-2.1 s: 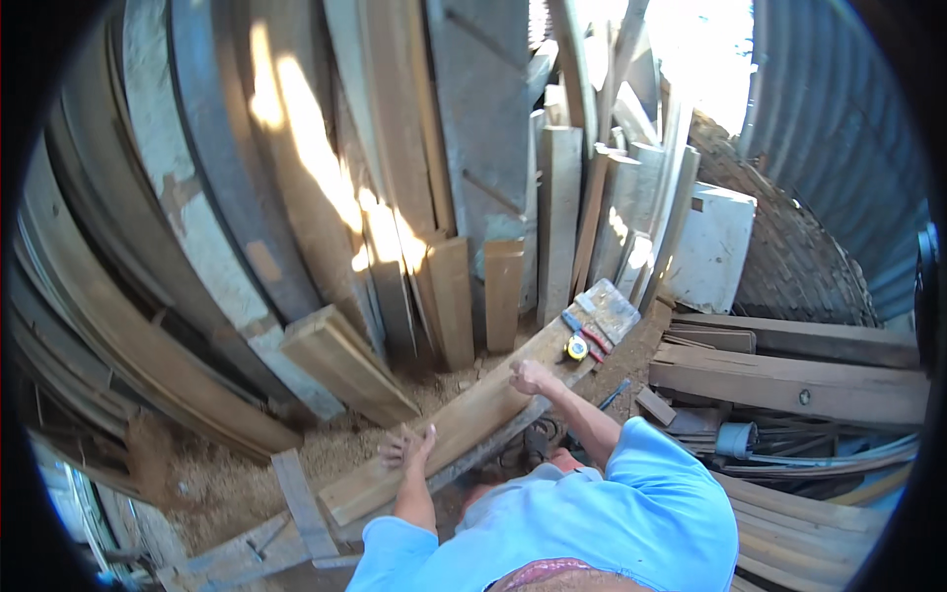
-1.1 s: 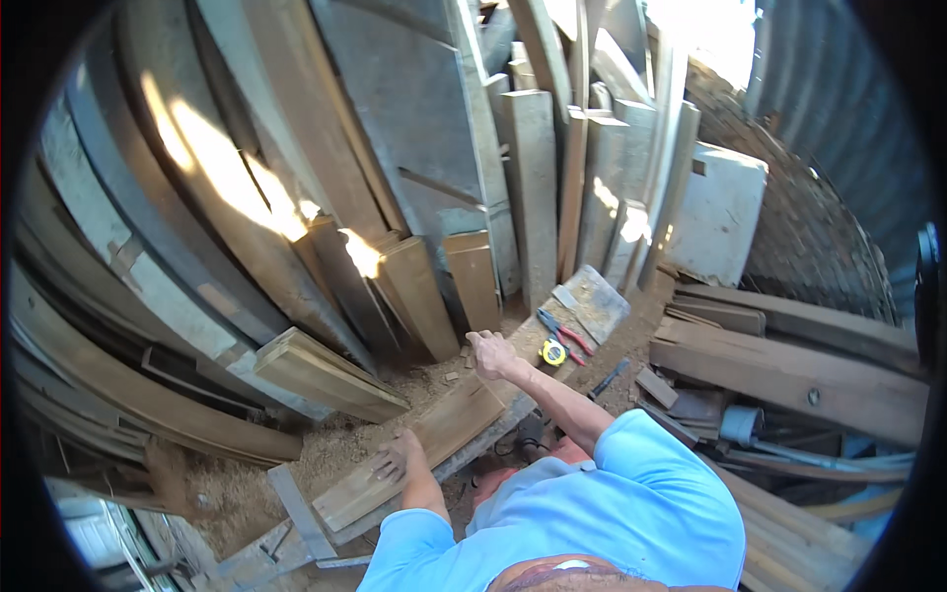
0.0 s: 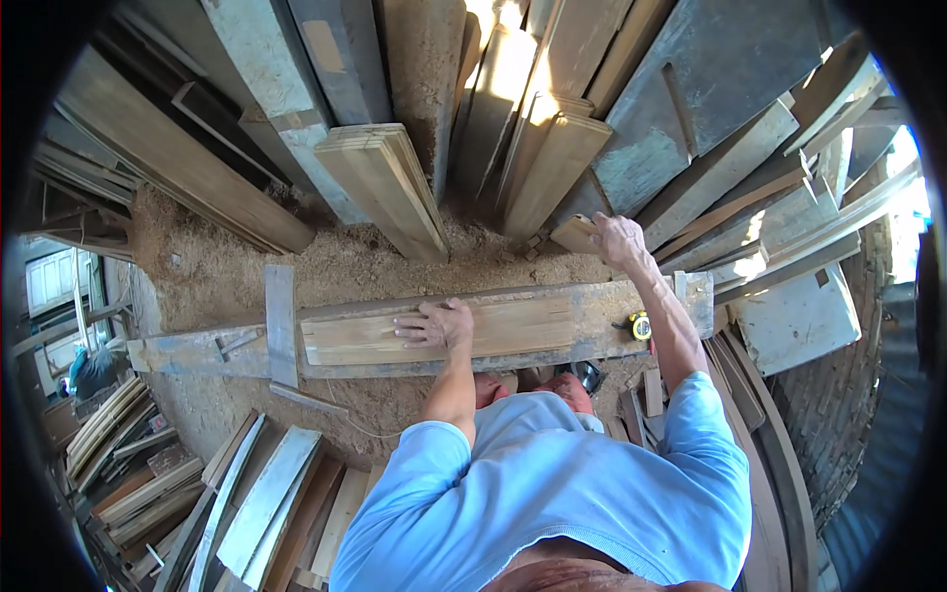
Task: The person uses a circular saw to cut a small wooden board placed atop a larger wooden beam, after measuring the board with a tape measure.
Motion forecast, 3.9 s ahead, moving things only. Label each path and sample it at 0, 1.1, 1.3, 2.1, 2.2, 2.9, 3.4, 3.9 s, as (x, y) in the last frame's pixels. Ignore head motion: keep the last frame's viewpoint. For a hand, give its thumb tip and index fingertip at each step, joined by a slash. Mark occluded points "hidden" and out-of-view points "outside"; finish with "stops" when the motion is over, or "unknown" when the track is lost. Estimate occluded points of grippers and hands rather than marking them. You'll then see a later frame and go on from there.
brown wooden plank: (579, 235) (462, 157) (462, 157) (475, 161) (476, 164) (475, 150) stops
left hand: (450, 303)/(424, 311) (454, 304)/(427, 310) (456, 303)/(428, 309) (456, 304)/(426, 311) (460, 303)/(429, 309) (460, 299)/(439, 303) (374, 405)/(380, 410) (311, 377)/(311, 380)
right hand: (594, 237)/(601, 227) (486, 173)/(488, 161) (499, 191)/(501, 171) (468, 114)/(486, 105) (481, 102)/(494, 92) (518, 346)/(523, 309) (499, 377)/(510, 354) (464, 386)/(473, 375)

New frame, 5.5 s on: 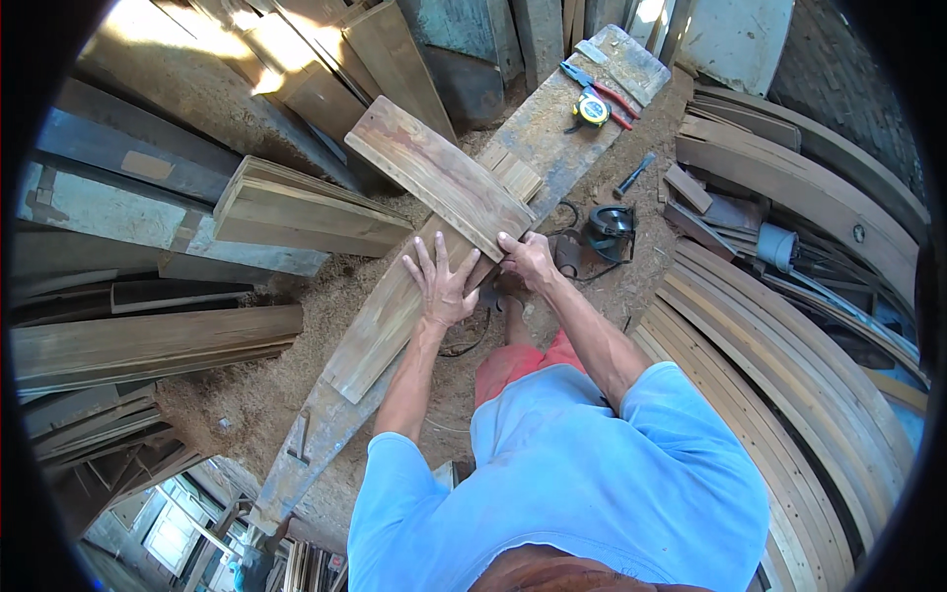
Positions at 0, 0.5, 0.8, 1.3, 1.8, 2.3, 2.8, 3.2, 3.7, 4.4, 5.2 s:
teal circular saw: (608, 229) (608, 229) (608, 229) (608, 229) (608, 229) (608, 229) (608, 229) (608, 229) (608, 229) (608, 229) (627, 244)
right hand: (500, 235)/(499, 237) (499, 234)/(499, 234) (500, 237)/(500, 236) (501, 232)/(502, 234) (555, 217)/(560, 220) (514, 224)/(522, 230) (515, 218)/(515, 223) (516, 219)/(516, 223) (514, 220)/(515, 225) (570, 261)/(571, 269) (602, 265)/(604, 256)

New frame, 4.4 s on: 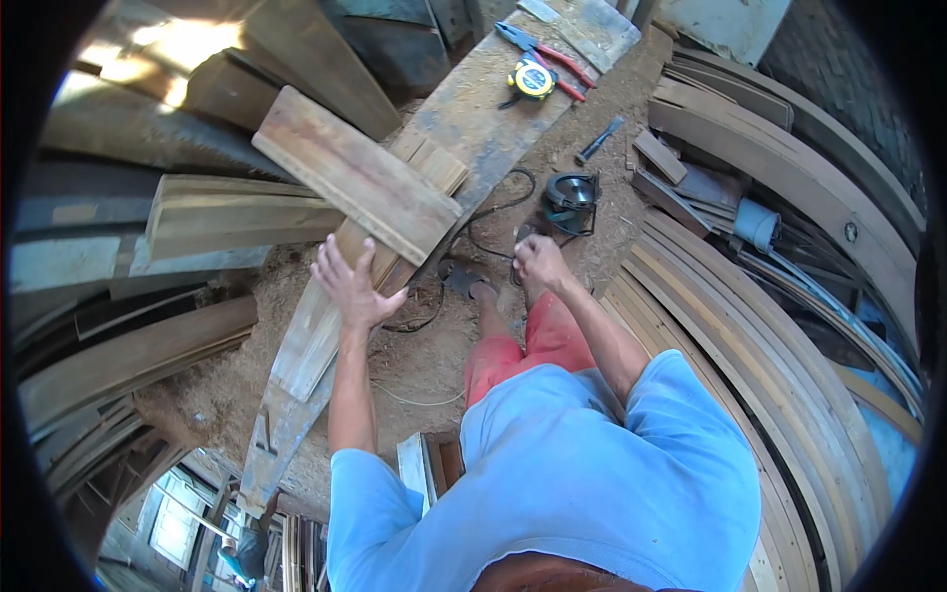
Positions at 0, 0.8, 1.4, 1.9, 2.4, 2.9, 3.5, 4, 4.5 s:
teal circular saw: (570, 200) (586, 219) (603, 240) (589, 276) (504, 248) (496, 253) (480, 250) (458, 262) (447, 253)
right hand: (515, 244)/(517, 252) (562, 234)/(565, 223) (601, 262)/(606, 251) (591, 300)/(598, 291) (507, 304)/(517, 278) (501, 300)/(498, 263) (490, 290)/(485, 265) (467, 301)/(464, 277) (455, 296)/(444, 271)

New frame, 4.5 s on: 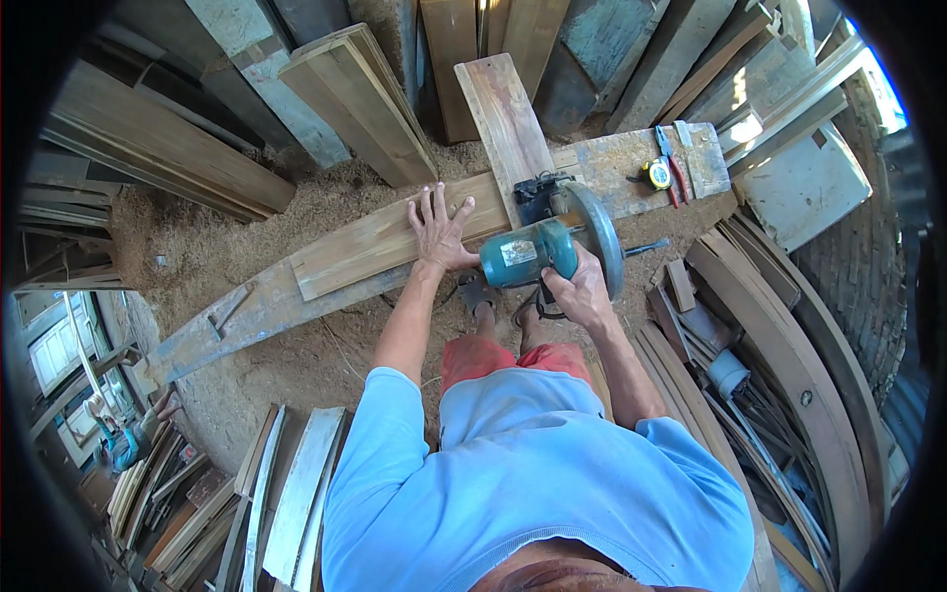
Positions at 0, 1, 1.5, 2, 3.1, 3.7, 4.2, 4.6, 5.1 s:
teal circular saw: (555, 241) (550, 227) (566, 245) (617, 285) (609, 271) (607, 271) (586, 259) (561, 252) (550, 237)
left hand: (481, 254)/(470, 200) (466, 239)/(471, 199) (478, 256)/(470, 199) (471, 260)/(465, 201) (469, 261)/(465, 199) unknown
right hand: (548, 272)/(547, 252) (543, 252)/(542, 234) (562, 273)/(566, 255) (613, 312)/(615, 299) (606, 299)/(608, 286) (607, 299)/(609, 287) (583, 290)/(587, 277) (557, 284)/(560, 270) (545, 270)/(544, 252)

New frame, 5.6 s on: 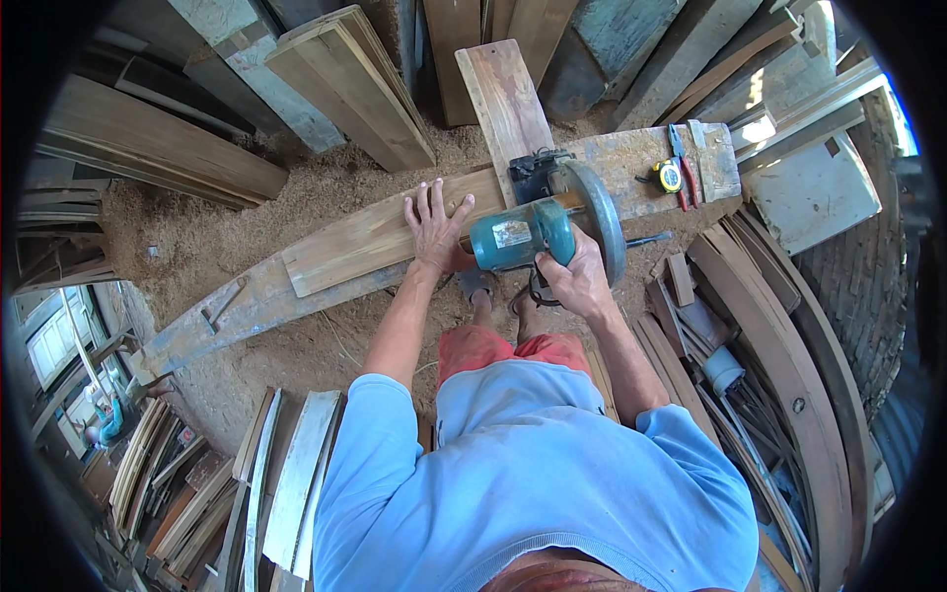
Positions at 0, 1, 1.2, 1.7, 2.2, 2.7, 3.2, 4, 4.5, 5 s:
teal circular saw: (550, 223) (617, 290) (616, 280) (611, 279) (612, 278) (611, 277) (570, 260) (548, 221) (543, 208) (539, 192)
right hand: (544, 257)/(541, 236) (610, 320)/(614, 302) (610, 309)/(612, 293) (605, 307)/(608, 291) (607, 305)/(611, 293) (606, 309)/(611, 294) (566, 292)/(569, 276) (542, 255)/(541, 236) (539, 238)/(537, 219) (534, 221)/(535, 205)

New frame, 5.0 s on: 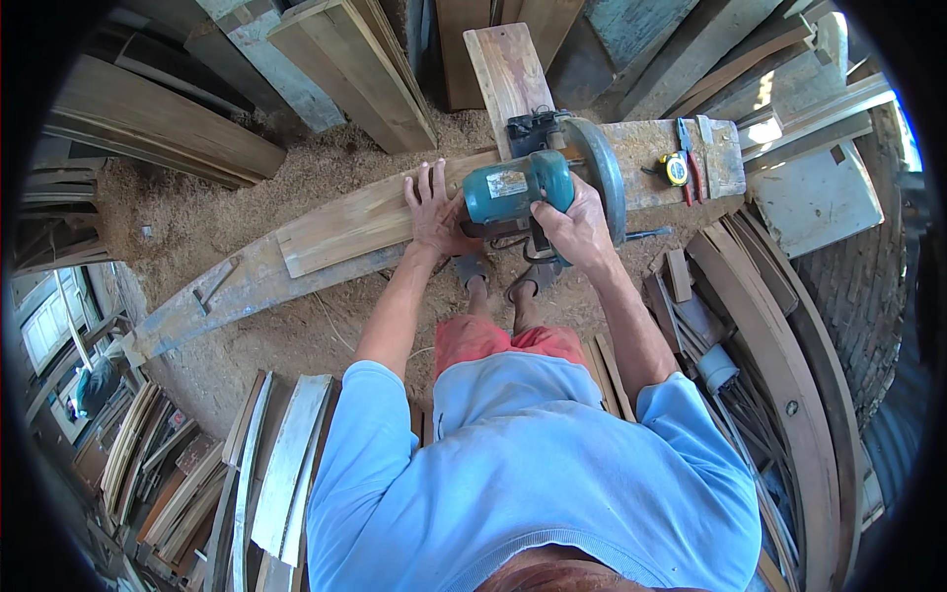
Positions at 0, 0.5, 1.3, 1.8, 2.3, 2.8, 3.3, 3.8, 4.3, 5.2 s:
teal circular saw: (545, 178) (542, 164) (539, 125) (659, 265) (635, 325) (629, 301) (630, 300) (623, 274) (598, 272) (608, 270)
left hand: (476, 244)/(471, 179) (475, 244)/(471, 179) (474, 243)/(470, 178) (471, 237)/(470, 173) (447, 235)/(461, 168) (433, 243)/(442, 173) (435, 242)/(451, 177) (452, 247)/(452, 179) (455, 246)/(457, 179) (458, 237)/(465, 168)
right hand: (539, 206)/(539, 190) (533, 191)/(536, 178) (521, 137)/(527, 127) (649, 282)/(656, 255) (628, 317)/(633, 312) (611, 301)/(614, 297) (607, 302)/(611, 296) (593, 271)/(596, 269) (558, 269)/(562, 261) (575, 204)/(595, 199)

